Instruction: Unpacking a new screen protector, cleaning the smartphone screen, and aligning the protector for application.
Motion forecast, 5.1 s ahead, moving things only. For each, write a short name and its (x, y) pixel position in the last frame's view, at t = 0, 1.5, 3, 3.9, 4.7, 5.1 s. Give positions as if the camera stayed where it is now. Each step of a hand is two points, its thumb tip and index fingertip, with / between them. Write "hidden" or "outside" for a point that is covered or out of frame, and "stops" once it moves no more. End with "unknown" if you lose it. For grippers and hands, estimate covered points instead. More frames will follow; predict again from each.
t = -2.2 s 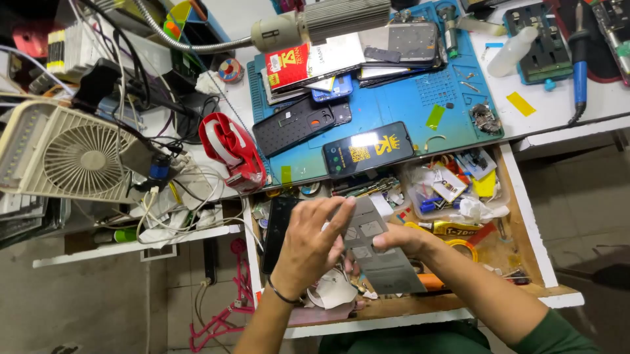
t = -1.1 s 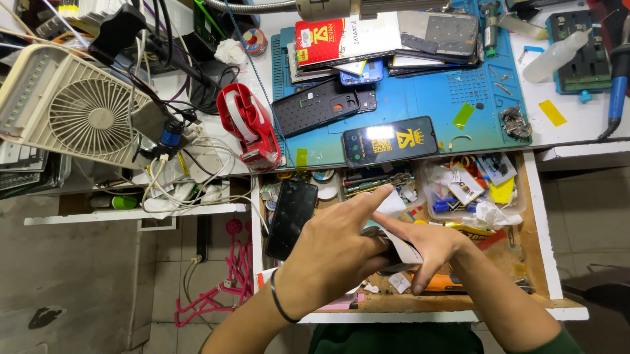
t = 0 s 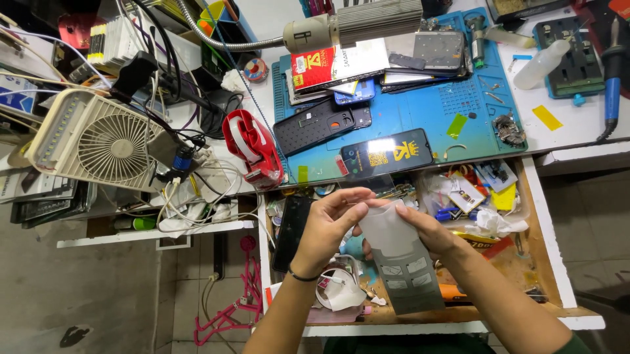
tempered glass packaging sleeve: (401, 258) (479, 200) (479, 200) (411, 217) (403, 246) (404, 248)
clear screen protector with pull tab: (368, 177) (387, 155) stops
left hand: (365, 207)/(367, 190) (407, 175)/(392, 148) (404, 175)/(401, 150) (372, 228)/(368, 241) (385, 209)/(389, 199) (392, 218)/(392, 202)
right hand: (397, 209)/(360, 200) (546, 138)/(527, 114) (547, 138)/(529, 115) (419, 216)/(382, 202) (416, 190)/(368, 218) (413, 190)/(371, 208)

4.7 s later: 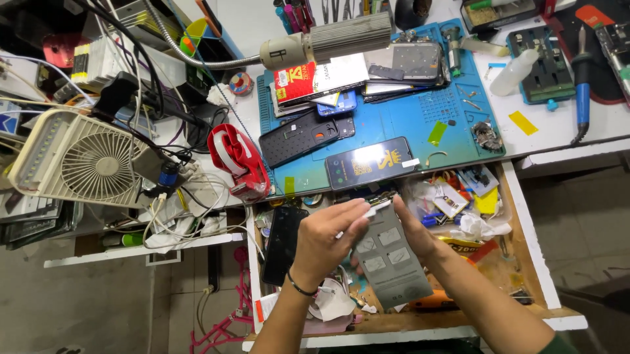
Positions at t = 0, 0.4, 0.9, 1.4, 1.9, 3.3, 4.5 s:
tempered glass packaging sleeve: (388, 256) (390, 257) (379, 280) (380, 278) (374, 274) (448, 260) (448, 260)
left hand: (367, 220)/(371, 209) (374, 228)/(374, 212) (358, 247)/(359, 223) (350, 240)/(355, 220) (349, 244)/(343, 223) (358, 188)/(358, 174) (356, 214)/(344, 167)
right hand: (399, 200)/(352, 228) (397, 199)/(356, 218) (363, 217)/(336, 265) (368, 210)/(337, 250) (367, 218)/(335, 262) (379, 209)/(368, 204) (416, 199)/(403, 181)

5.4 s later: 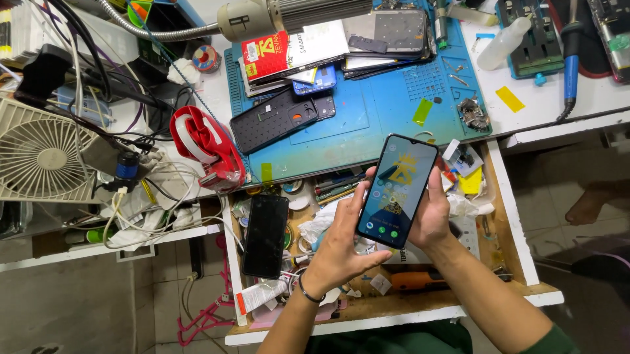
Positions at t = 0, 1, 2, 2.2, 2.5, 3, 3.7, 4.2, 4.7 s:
smartphone with yellow crown logo on screen: (397, 191) (403, 189) (402, 191) (401, 191) (402, 189) (403, 188) (408, 188) (416, 185) (416, 185)
left hand: (390, 254)/(360, 179) (401, 254)/(389, 223) (388, 238)/(385, 237) (378, 223)/(376, 226) (373, 223)/(374, 214) (357, 216)/(358, 202) (394, 231)/(360, 184) (412, 257)/(378, 184) (409, 242)/(400, 223)
right hand: (439, 166)/(383, 159) (444, 167)/(391, 153) (442, 171)/(389, 157) (440, 169)/(386, 158) (443, 167)/(389, 156) (445, 166)/(391, 154) (448, 168)/(395, 155) (457, 169)/(402, 157) (458, 170)/(403, 155)

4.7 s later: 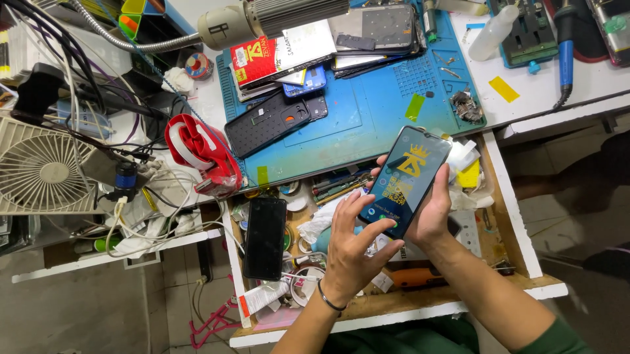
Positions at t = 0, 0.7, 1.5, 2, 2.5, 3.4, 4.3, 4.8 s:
smartphone with yellow crown logo on screen: (406, 182) (404, 183) (402, 186) (393, 194) (388, 198) (375, 219) (383, 210) (382, 210)
left hand: (402, 240)/(391, 221) (395, 235)/(388, 233) (398, 240)/(390, 227) (371, 185)/(371, 156) (363, 187)/(359, 156) (345, 175)/(345, 173) (363, 193)/(353, 154) (370, 202)/(351, 157)
right hand: (448, 165)/(392, 152) (446, 165)/(390, 154) (443, 164)/(388, 155) (433, 172)/(392, 156) (423, 172)/(386, 157) (394, 185)/(349, 211) (408, 181)/(364, 180) (411, 183)/(378, 176)

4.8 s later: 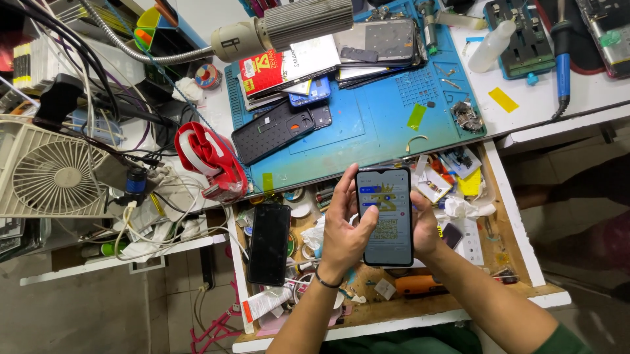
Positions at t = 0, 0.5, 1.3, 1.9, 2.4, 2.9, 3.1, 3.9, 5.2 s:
smartphone with yellow crown logo on screen: (384, 216) (384, 215) (389, 211) (387, 213) (389, 212) (370, 216) (364, 215) (350, 146) (352, 153)
left hand: (373, 208)/(354, 164) (393, 204)/(354, 158) (395, 217)/(355, 158) (370, 216)/(329, 169) (396, 250)/(348, 180) (386, 260)/(339, 188) (379, 260)/(335, 187) (328, 188)/(342, 120) (356, 235)/(344, 203)
right hand: (413, 191)/(380, 183) (410, 189)/(383, 180) (420, 186)/(386, 175) (416, 187)/(382, 178) (416, 187)/(368, 186) (386, 206)/(353, 198) (388, 201)/(350, 191) (437, 183)/(409, 150) (365, 198)/(360, 169)

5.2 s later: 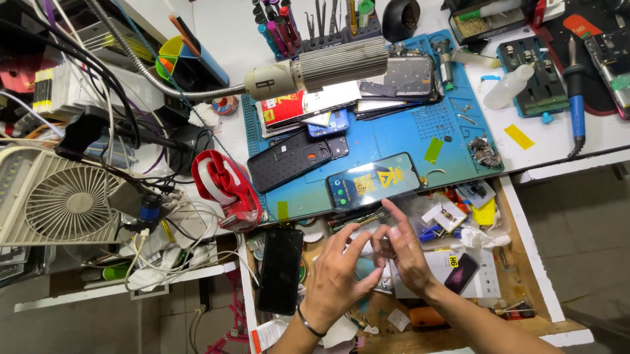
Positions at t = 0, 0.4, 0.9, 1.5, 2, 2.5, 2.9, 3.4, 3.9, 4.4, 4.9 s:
clear screen protector with pull tab: hidden (376, 200) (375, 183) stops
left hand: (379, 268)/(369, 236) (350, 230)/(349, 199) (349, 212)/(356, 183) (355, 214)/(356, 182) (347, 224)/(338, 200) (341, 225)/(336, 205) stops
right hand: (390, 230)/(382, 200) (423, 210)/(423, 190) (416, 187)/(411, 178) (406, 196)/(401, 190) (409, 196)/(403, 190) (412, 199)/(402, 188) (413, 202)/(403, 190) stops

